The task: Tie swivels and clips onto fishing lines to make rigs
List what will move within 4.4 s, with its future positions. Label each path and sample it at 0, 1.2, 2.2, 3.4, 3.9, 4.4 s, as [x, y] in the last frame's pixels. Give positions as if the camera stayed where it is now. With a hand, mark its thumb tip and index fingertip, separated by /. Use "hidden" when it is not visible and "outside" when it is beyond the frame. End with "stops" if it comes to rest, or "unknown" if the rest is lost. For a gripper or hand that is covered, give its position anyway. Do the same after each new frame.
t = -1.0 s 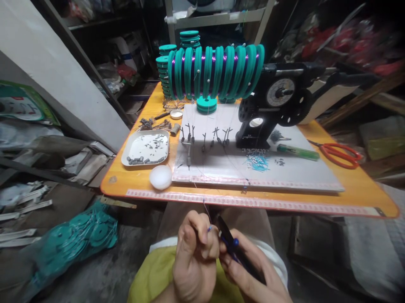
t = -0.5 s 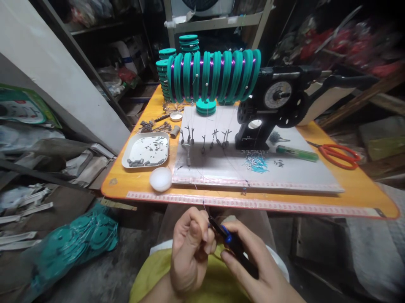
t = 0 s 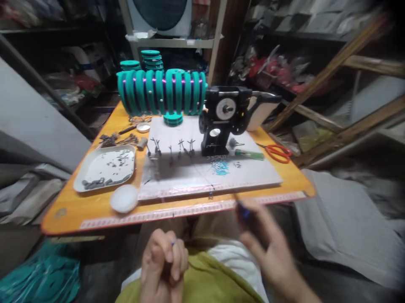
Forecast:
blue and black pliers: [246, 215] [290, 176] stops
red-handled scissors: [275, 151] [275, 151] [275, 151] [275, 151] [275, 151] [283, 145]
fishing line rig with sinker: [154, 175] [182, 182] [179, 178] [181, 185] [178, 175] [176, 166]
left hand: [157, 242]/[168, 263] [169, 248]/[182, 245] [174, 211]/[176, 223] [144, 185]/[157, 213] unknown
right hand: [240, 223]/[239, 202] [187, 193]/[165, 178] [177, 205]/[163, 172] [192, 176]/[177, 181] [258, 145]/[246, 145] [283, 146]/[291, 134]

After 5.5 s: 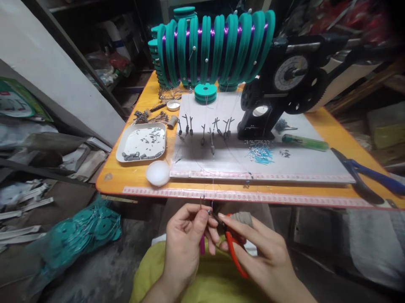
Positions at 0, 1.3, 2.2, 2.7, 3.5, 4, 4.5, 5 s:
red-handled scissors: [232, 244] [336, 145] [348, 146] stops
pink-handled hook tool: [202, 237] hidden [133, 172] [130, 169] stops
fishing line rig with sinker: [213, 173] [200, 138] hidden hidden hidden hidden hidden hidden
fishing line rig with blue sleeve: hidden hidden hidden hidden [205, 141] [215, 190] [234, 231] [234, 206]
left hand: [207, 209]/[209, 211] [210, 221]/[212, 249] [131, 174]/[139, 170] [136, 147]/[139, 147] [170, 168]/[159, 138] [208, 240]/[216, 242] [216, 234]/[228, 237] [224, 213]/[237, 214]
right hand: [233, 236]/[221, 217] [349, 128]/[346, 115] [189, 128]/[187, 131] [196, 129]/[194, 137] [200, 124]/[201, 143] [219, 221]/[211, 229] [257, 228]/[253, 245] [267, 177]/[263, 165]

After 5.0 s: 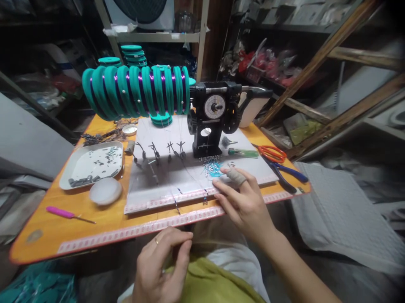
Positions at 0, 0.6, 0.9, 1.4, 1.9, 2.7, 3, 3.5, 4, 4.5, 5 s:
fishing line rig with blue sleeve: [191, 232] [197, 220] [196, 226] [186, 230] [184, 228] [185, 231] [185, 231] [185, 231] [183, 233] stops
left hand: [183, 242]/[192, 242] [195, 226]/[195, 216] [189, 225]/[190, 232] [183, 230]/[184, 234] [180, 229]/[180, 233] [180, 235]/[183, 238] [180, 235]/[182, 238] [181, 236]/[183, 240] [178, 239]/[181, 242] stops
right hand: [219, 192]/[215, 182] [227, 208]/[220, 205] [215, 223]/[206, 223] [187, 230]/[187, 230] [190, 224]/[191, 223] [187, 225]/[185, 228] [186, 226]/[184, 229] [185, 229]/[184, 230] [183, 229]/[183, 232] stops

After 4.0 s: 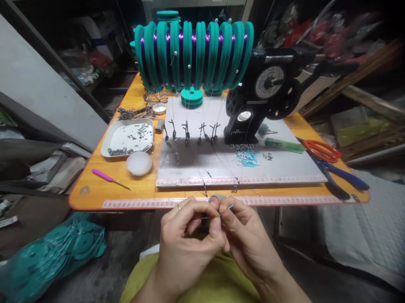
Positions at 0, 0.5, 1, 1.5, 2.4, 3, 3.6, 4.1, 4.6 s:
fishing line rig with blue sleeve: [219, 213] [217, 213] [217, 213] [216, 213] [216, 214] [215, 216] [212, 216] [217, 213] [206, 206]
left hand: [210, 218]/[216, 221] [208, 217]/[213, 222] [208, 218]/[213, 221] [206, 217]/[213, 222] [208, 218]/[213, 222] [205, 221]/[211, 223] [205, 220]/[213, 224] [202, 219]/[217, 218] [199, 211]/[202, 210]
right hand: [222, 210]/[221, 212] [220, 209]/[217, 211] [220, 209]/[217, 213] [221, 211]/[217, 213] [219, 210]/[218, 215] [217, 211]/[219, 215] [214, 221]/[219, 221] [214, 222]/[218, 221] [279, 161]/[278, 152]

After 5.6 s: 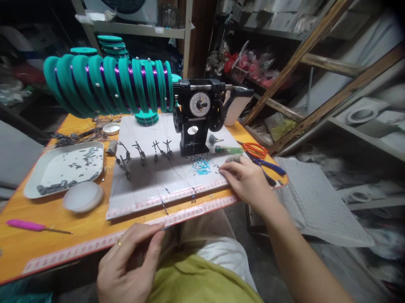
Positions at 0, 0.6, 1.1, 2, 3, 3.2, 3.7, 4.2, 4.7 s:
fishing line rig with blue sleeve: [165, 226] [166, 226] [170, 229] [169, 241] [160, 222] [161, 220] [164, 200] [161, 198] [167, 196]
left hand: [158, 233]/[162, 232] [158, 234]/[161, 231] [161, 237]/[166, 234] [162, 243]/[165, 240] [153, 227]/[158, 222] [153, 227]/[159, 223] [152, 210]/[155, 204] [148, 209]/[156, 202] [150, 207]/[156, 203]
right hand: [224, 169]/[220, 171] [211, 187]/[205, 186] [198, 215]/[194, 215] [168, 245]/[176, 237] [173, 218]/[165, 214] [175, 211]/[167, 217] [201, 187]/[200, 186] [176, 213]/[171, 196] [204, 204]/[197, 186]

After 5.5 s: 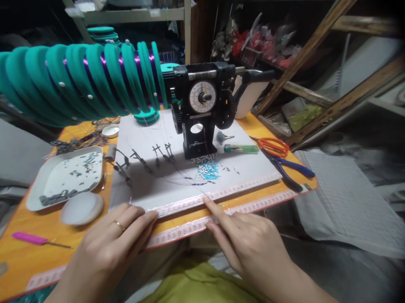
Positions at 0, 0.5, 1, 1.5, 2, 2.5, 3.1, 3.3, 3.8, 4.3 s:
fishing line rig with blue sleeve: [170, 210] [166, 209] [165, 211] [155, 244] [147, 254] [148, 254] [141, 258] [137, 259] [135, 267] [144, 265]
left hand: [150, 227]/[158, 217] [147, 224]/[155, 219] [146, 223]/[156, 219] [141, 245]/[149, 245] [151, 252]/[149, 242] [145, 258]/[137, 244] [139, 269]/[131, 267] [134, 273]/[126, 268] [135, 272]/[119, 264] [143, 267]/[155, 251]
right hand: [217, 222]/[209, 197] [214, 224]/[208, 197] [215, 224]/[207, 197] [169, 246]/[156, 242] [159, 259]/[150, 260] [156, 259]/[149, 260] [159, 253]/[132, 248] [150, 257]/[122, 256] [143, 260]/[137, 270] [156, 263]/[142, 252]

